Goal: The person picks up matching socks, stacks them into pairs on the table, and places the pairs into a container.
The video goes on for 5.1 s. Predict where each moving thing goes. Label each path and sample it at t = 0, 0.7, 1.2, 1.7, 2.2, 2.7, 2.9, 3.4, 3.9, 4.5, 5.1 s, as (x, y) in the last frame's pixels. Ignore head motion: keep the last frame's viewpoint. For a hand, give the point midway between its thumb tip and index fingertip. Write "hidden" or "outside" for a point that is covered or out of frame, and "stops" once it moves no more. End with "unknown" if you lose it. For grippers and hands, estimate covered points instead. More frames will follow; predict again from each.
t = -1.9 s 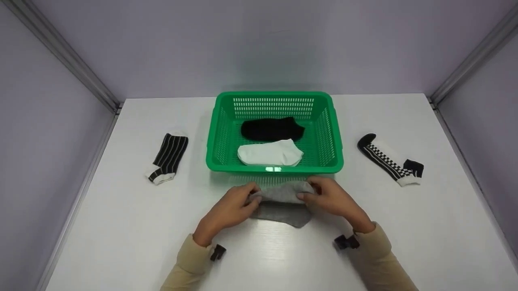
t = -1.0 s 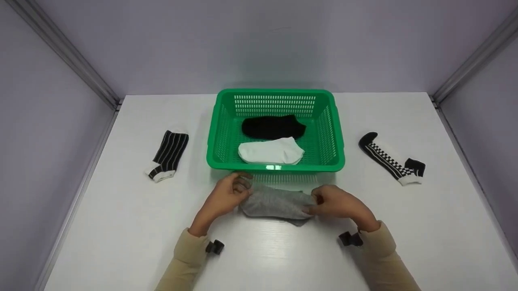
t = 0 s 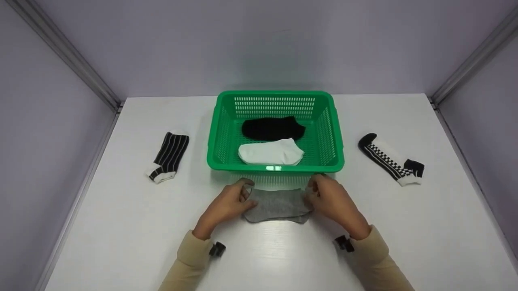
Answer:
gray ankle sock: (276, 205) (272, 205) (274, 205) (272, 202) (284, 201) (290, 194) (285, 196) (281, 197) (279, 194) (279, 204) (278, 205)
left hand: (257, 192) (255, 194) (257, 200) (271, 194) (276, 188) (278, 184) (279, 184) (269, 192) (259, 192) (252, 200) (250, 203)
right hand: (305, 192) (291, 205) (296, 206) (281, 197) (286, 184) (290, 181) (289, 182) (298, 187) (306, 187) (306, 195) (305, 199)

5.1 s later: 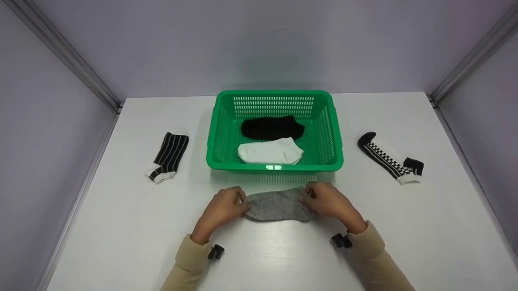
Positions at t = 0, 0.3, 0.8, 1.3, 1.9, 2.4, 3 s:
gray ankle sock: (278, 205) (277, 204) (276, 208) (275, 206) (276, 205) (275, 203) (274, 148)
gray ankle sock: hidden hidden hidden (277, 213) (277, 211) (276, 207) (272, 152)
left hand: (249, 202) (250, 200) (252, 207) (250, 198) (256, 194) (254, 195) (245, 141)
right hand: (305, 198) (306, 197) (302, 201) (302, 197) (299, 195) (300, 194) (306, 141)

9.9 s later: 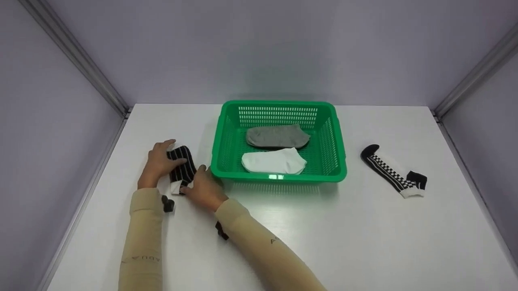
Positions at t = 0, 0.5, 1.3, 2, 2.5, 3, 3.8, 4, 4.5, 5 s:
black pinstriped sock with white toe and heel: (182, 167) (188, 173) (220, 216) (267, 214) (275, 213) (277, 215) (277, 216) (278, 216) stops
left hand: (181, 148) (195, 163) (229, 197) (261, 193) (257, 205) (251, 213) (265, 210) (265, 213) (260, 215) (272, 219)
right hand: (195, 174) (196, 187) (223, 195) (275, 219) (302, 212) (306, 211) (297, 212) (298, 214) (300, 214) (303, 215)

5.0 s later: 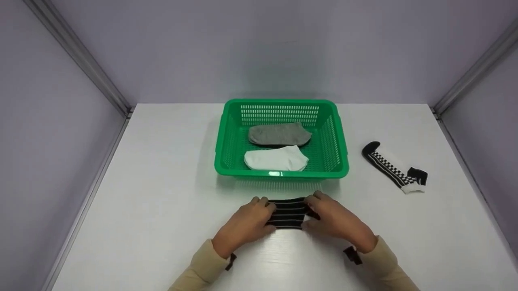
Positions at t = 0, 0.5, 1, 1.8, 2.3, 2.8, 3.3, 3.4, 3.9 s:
black and white checkered sock: (393, 168) (393, 168) (393, 168) (387, 165) (387, 177) (382, 182) (391, 181) (395, 179) (392, 158)
left hand: (275, 215) (309, 203) (354, 199) (363, 161) (362, 161) (363, 167) (371, 171) (373, 171) (373, 147)
right hand: (305, 211) (339, 191) (365, 178) (386, 163) (406, 173) (401, 183) (405, 173) (408, 170) (405, 152)

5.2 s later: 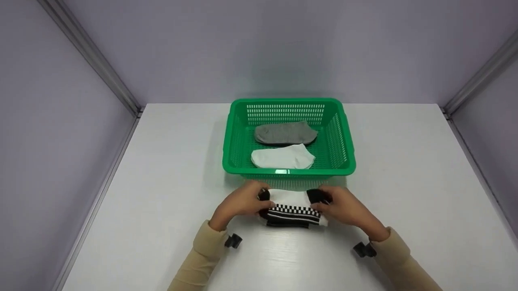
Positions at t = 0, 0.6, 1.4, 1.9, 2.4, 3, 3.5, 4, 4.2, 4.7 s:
left hand: (274, 200) (271, 203) (279, 216) (275, 199) (270, 192) (272, 210) (274, 204) (273, 194) (272, 201) (270, 211)
right hand: (311, 201) (316, 200) (314, 217) (320, 201) (322, 190) (317, 200) (319, 204) (317, 193) (317, 196) (315, 209)

